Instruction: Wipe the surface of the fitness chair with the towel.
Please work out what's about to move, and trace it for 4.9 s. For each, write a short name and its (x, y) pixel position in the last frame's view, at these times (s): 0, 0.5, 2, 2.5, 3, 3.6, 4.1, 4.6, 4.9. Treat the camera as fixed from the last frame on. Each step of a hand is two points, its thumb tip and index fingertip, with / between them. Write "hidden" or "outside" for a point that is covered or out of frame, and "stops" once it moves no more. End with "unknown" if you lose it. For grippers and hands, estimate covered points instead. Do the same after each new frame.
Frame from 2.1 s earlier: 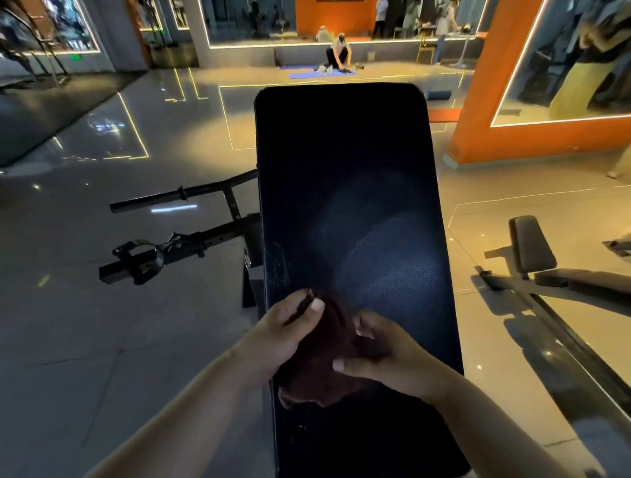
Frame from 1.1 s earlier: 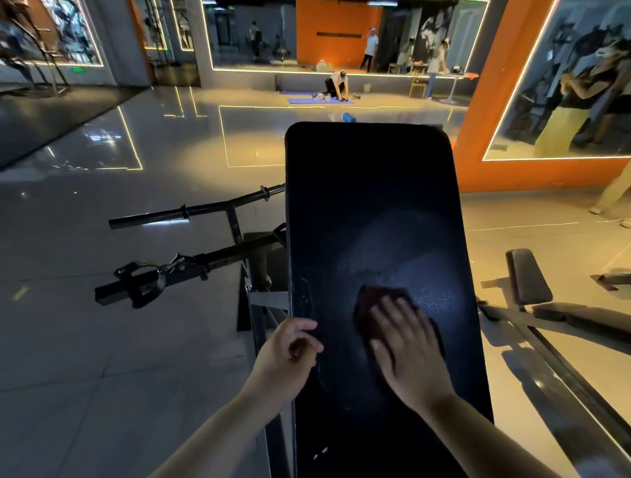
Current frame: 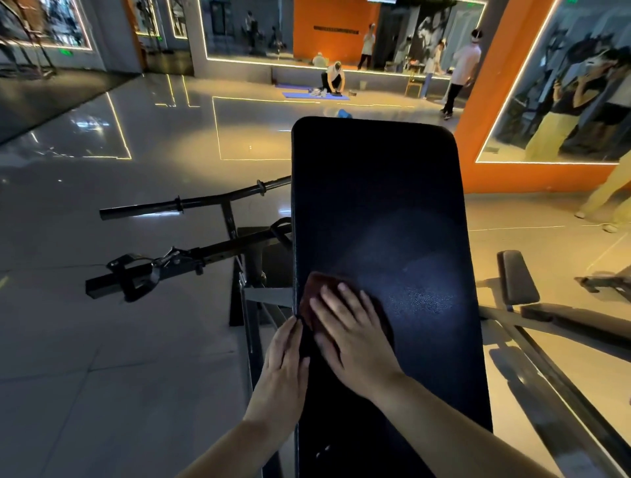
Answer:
dark maroon towel: (337, 307) (335, 317) (401, 406) (380, 392) (398, 346) (420, 287) (421, 270) (378, 240) (427, 222)
left hand: (303, 351)/(297, 317) (275, 326)/(281, 301) (311, 378)/(330, 349) (322, 365)/(340, 331) (337, 342)/(347, 311) (338, 304)/(351, 281) (338, 304)/(352, 282) (338, 301)/(351, 283) (335, 300)/(347, 280)
right hand: (322, 334)/(318, 299) (315, 341)/(314, 306) (377, 413)/(395, 383) (352, 401)/(359, 366) (380, 362)/(382, 330) (398, 288)/(408, 264) (397, 272)/(405, 245) (364, 250)/(361, 225) (412, 227)/(417, 207)

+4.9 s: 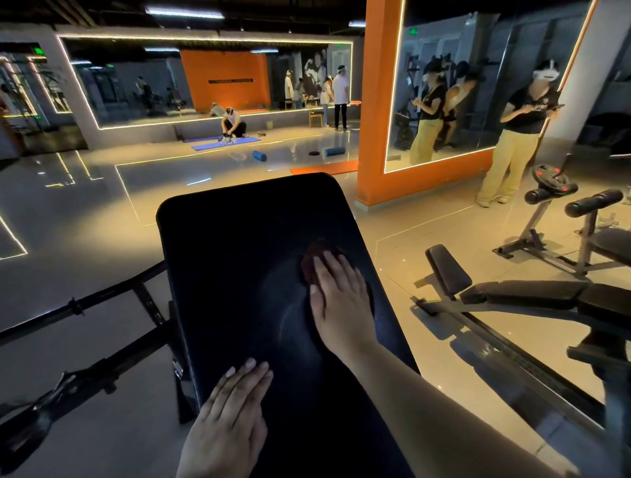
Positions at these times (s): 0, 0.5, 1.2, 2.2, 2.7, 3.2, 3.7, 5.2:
dark maroon towel: (331, 274) (296, 341) (316, 280) (294, 296) (303, 336) (340, 389) (315, 369) (326, 401)
left hand: (254, 401)/(264, 369) (256, 403)/(263, 371) (255, 405)/(257, 373) (255, 406)/(256, 373) (259, 401)/(260, 361) (328, 362)/(322, 341) (300, 347)/(305, 330) (290, 340)/(282, 290)
right hand: (318, 285)/(319, 259) (285, 359)/(277, 326) (306, 293)/(304, 266) (288, 310)/(282, 281) (304, 354)/(290, 317) (335, 356)/(344, 351) (353, 322)/(363, 328) (313, 328)/(295, 329)

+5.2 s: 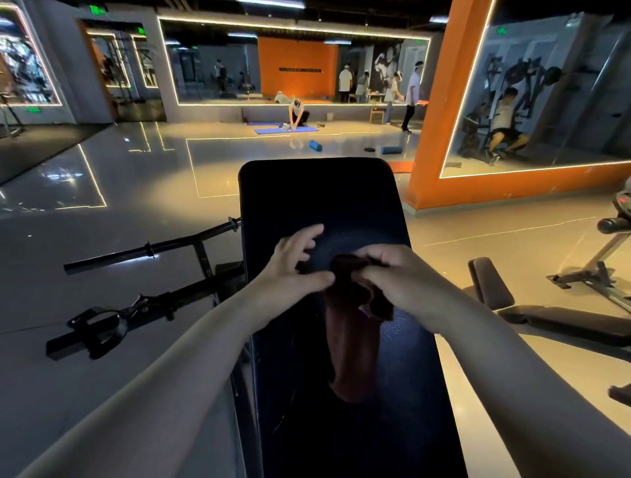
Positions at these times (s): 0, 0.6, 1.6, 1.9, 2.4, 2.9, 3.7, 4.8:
dark maroon towel: (355, 325) (347, 320) (330, 324) (336, 330) (334, 300) (328, 266) (332, 266) (405, 337)
left hand: (334, 276)/(333, 239) (328, 275)/(321, 254) (277, 310)/(283, 294) (272, 315)/(281, 295) (273, 312)/(280, 295) (271, 312)/(279, 301) (276, 313)/(281, 295) (273, 313)/(280, 296)
right hand: (353, 270)/(340, 267) (388, 252)/(363, 276) (309, 343)/(300, 306) (312, 337)/(312, 305) (304, 308)/(307, 277) (308, 265)/(307, 238) (309, 266)/(312, 237) (390, 336)/(397, 307)

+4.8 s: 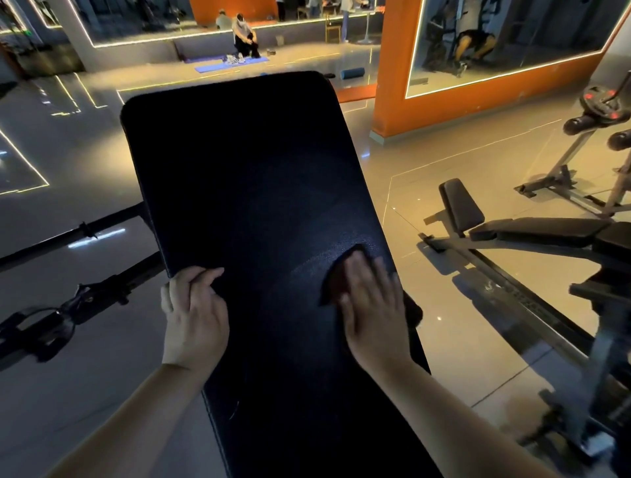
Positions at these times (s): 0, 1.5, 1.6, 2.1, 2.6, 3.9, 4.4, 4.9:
dark maroon towel: (367, 291) (244, 416) (246, 421) (275, 466) (375, 448) (365, 420) (309, 401) (284, 396)
left hand: (205, 293)/(212, 271) (218, 323)/(240, 305) (218, 330)/(240, 309) (260, 359)/(278, 339) (308, 400)/(326, 379) (285, 428)/(286, 383) (272, 452)/(250, 386) (282, 424)/(283, 373)
right hand: (349, 292)/(354, 258) (213, 399)/(241, 359) (211, 410)/(232, 368) (247, 447)/(263, 403) (354, 418)/(377, 387) (346, 441)/(314, 424) (298, 435)/(259, 415) (300, 391)/(282, 359)

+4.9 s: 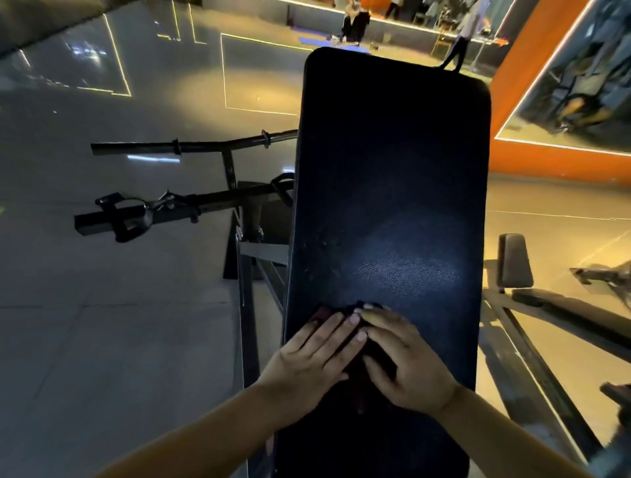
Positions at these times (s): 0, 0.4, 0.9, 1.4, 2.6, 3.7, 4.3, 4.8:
dark maroon towel: (350, 350) (348, 244) (350, 249) (378, 314) (442, 332) (450, 357) (424, 329) (428, 277)
left hand: (337, 372)/(354, 331) (315, 255)/(338, 220) (321, 262)/(342, 223) (355, 307)/(374, 285) (424, 338)/(444, 315) (434, 372)/(456, 349) (401, 324)/(425, 307) (400, 309)/(408, 283)
right hand: (366, 352)/(359, 319) (418, 310)/(411, 274) (416, 308)/(409, 273) (430, 302)/(416, 274) (453, 290)/(437, 262) (445, 247)/(444, 216) (453, 267)/(452, 237) (414, 291)/(430, 256)

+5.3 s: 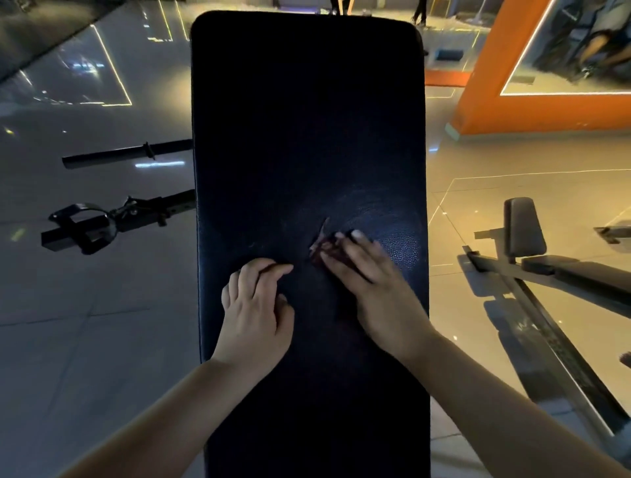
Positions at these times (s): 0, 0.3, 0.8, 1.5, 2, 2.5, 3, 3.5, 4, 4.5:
dark maroon towel: (340, 258) (321, 248) (293, 269) (325, 205) (312, 205) (290, 266) (292, 209) (313, 265) (344, 230) (326, 219)
left hand: (277, 301)/(285, 269) (276, 297)/(282, 264) (265, 303)/(276, 283) (220, 300)/(225, 266) (212, 304)/(212, 266) (214, 305)/(214, 265) (218, 301)/(217, 264) (224, 296)/(219, 256) (219, 289)/(219, 253) (207, 286)/(211, 254)
right hand: (363, 283)/(329, 245) (336, 271)/(310, 232) (305, 297)/(275, 256) (334, 237)/(319, 186) (317, 236)/(303, 191) (290, 281)/(308, 260) (295, 241)/(283, 206) (335, 292)/(316, 256) (346, 254)/(349, 214) (330, 243)/(331, 202)

